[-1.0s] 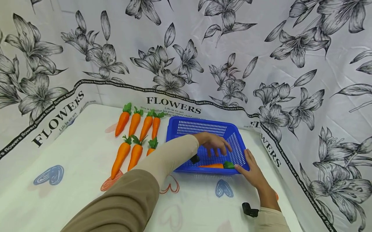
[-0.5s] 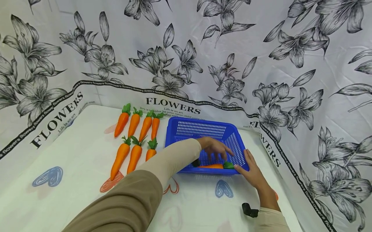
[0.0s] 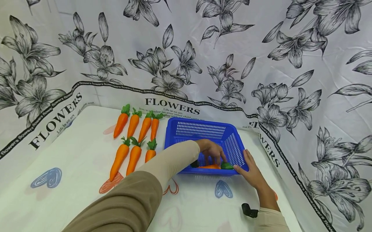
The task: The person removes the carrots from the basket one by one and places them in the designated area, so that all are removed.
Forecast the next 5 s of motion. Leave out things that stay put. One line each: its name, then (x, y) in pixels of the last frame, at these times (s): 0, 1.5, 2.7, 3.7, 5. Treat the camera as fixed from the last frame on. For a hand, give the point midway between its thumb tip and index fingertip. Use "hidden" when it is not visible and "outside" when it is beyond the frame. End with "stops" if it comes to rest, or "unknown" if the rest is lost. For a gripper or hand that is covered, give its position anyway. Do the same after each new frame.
orange toy carrot with green leaves: (213, 167) (214, 156) (225, 147) (204, 136) (162, 131)
left hand: (219, 167) (221, 153) (230, 136) (207, 121) (160, 116)

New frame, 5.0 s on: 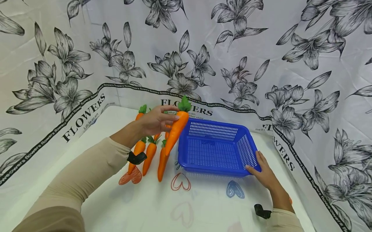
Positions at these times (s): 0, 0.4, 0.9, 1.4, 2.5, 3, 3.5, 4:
orange toy carrot with green leaves: (177, 128) (168, 128) (157, 129) (143, 131) (130, 141) (126, 144) (125, 148) (125, 152)
left hand: (175, 114) (166, 113) (153, 114) (140, 117) (127, 128) (122, 132) (121, 137) (122, 142)

